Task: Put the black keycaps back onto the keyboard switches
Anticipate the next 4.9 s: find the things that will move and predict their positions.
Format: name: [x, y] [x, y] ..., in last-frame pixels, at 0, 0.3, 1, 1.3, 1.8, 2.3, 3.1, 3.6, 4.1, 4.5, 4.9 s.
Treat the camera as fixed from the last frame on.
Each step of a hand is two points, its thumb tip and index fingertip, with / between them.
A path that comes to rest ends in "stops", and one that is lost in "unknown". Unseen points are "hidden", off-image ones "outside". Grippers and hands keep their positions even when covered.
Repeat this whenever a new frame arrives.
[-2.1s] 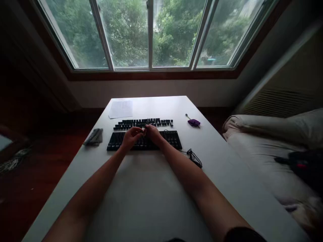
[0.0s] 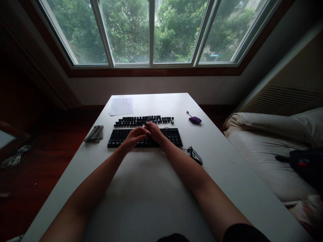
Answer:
wire keycap puller: [145, 128] [145, 128] [144, 128] [143, 127] [144, 127] [140, 127] [140, 127] [150, 119] [149, 120] stops
black keycap: [146, 133] [145, 132] [140, 130] [138, 129] [135, 130] [136, 128] [137, 128] [146, 123] [147, 125] stops
left hand: [147, 137]/[146, 134] [145, 134]/[146, 132] [140, 129]/[141, 129] [138, 126]/[138, 127] [135, 125]/[135, 128] [136, 126]/[135, 129] [136, 126]/[135, 130] [139, 132]/[139, 132] [142, 136]/[142, 136] stops
right hand: [147, 123]/[147, 126] [147, 123]/[147, 125] [147, 123]/[147, 125] [146, 123]/[147, 125] [145, 125]/[145, 125] [142, 126]/[142, 127] [138, 132]/[138, 129] [147, 123]/[147, 121] [147, 126]/[147, 122] [144, 126]/[144, 122] [144, 126]/[144, 123]

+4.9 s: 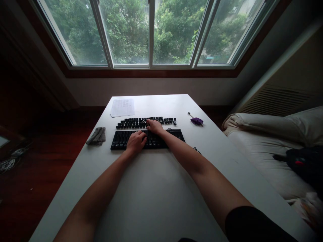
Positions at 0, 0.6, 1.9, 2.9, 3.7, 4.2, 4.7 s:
wire keycap puller: [150, 122] [152, 118] [154, 133] [154, 135] [161, 130] [156, 133] [155, 135]
black keycap: hidden hidden hidden hidden [159, 132] [153, 135] [153, 137]
left hand: [147, 138]/[147, 138] [146, 138]/[146, 138] [150, 145]/[148, 140] [149, 148]/[150, 140] [149, 143]/[148, 137] [146, 141]/[149, 137] [146, 141]/[149, 139]
right hand: [148, 128]/[147, 124] [149, 118]/[147, 122] [153, 134]/[155, 135] [153, 135]/[152, 135] [158, 130]/[159, 132] [154, 134]/[154, 135] [154, 134]/[154, 135]

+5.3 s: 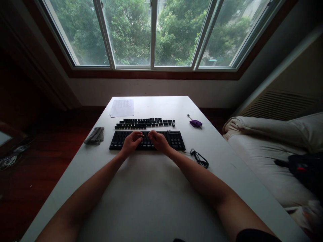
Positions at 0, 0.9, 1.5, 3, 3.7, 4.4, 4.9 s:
wire keycap puller: [151, 136] [147, 138] [154, 124] [150, 123] [156, 120] [155, 129] [153, 130]
black keycap: [149, 136] [145, 138] [151, 127] [148, 127] stops
left hand: [142, 139]/[142, 134] [144, 140]/[143, 135] [145, 145]/[148, 143] [145, 146]/[148, 143] [146, 146]/[149, 143] [149, 151]/[153, 144] [149, 151]/[153, 144]
right hand: [150, 136]/[149, 138] [147, 142]/[146, 137] [151, 128]/[152, 125] [148, 128]/[148, 124] [154, 121]/[153, 125] [154, 128]/[154, 129] [151, 132]/[151, 132]

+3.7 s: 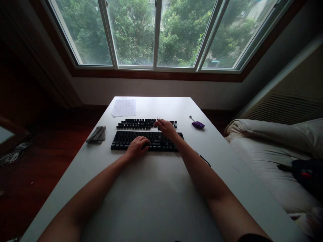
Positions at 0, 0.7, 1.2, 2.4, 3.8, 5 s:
wire keycap puller: [159, 121] [158, 130] [156, 131] [157, 128] [159, 134] [161, 132]
left hand: [148, 147]/[151, 144] [151, 152]/[155, 145] stops
right hand: [156, 122]/[155, 126] [156, 129]/[157, 130] [154, 132]/[153, 133] [156, 129]/[156, 127] [159, 134]/[157, 136] [161, 132]/[160, 134]

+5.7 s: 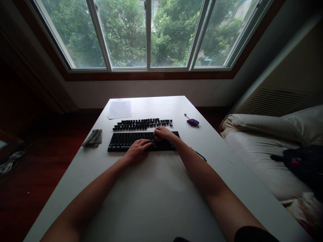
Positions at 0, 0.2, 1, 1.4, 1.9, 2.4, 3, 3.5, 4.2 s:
right hand: [155, 133]/[154, 136] [154, 134]/[154, 137] [154, 139]/[153, 141] [156, 133]/[155, 137] [156, 134]/[153, 134] [155, 134]/[154, 135] [155, 134]/[155, 136] [155, 136]/[154, 137] [153, 140]/[153, 138]

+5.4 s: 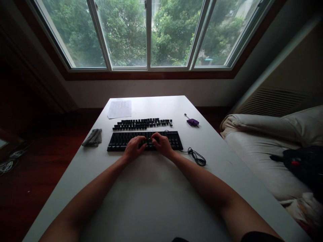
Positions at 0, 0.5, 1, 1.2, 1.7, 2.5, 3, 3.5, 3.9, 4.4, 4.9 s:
wire keycap puller: [153, 139] [152, 139] [157, 136] [153, 137] [149, 141] [149, 139] [154, 125] stops
black keycap: hidden [150, 142] [155, 138] [152, 139] [147, 142] [146, 141] [151, 128] [149, 128] stops
right hand: [153, 139]/[152, 140] [152, 140]/[150, 141] [156, 136]/[155, 138] [154, 138]/[151, 138] [149, 145]/[147, 140] [149, 143]/[147, 139] [152, 128]/[152, 126] [150, 128]/[150, 125] stops

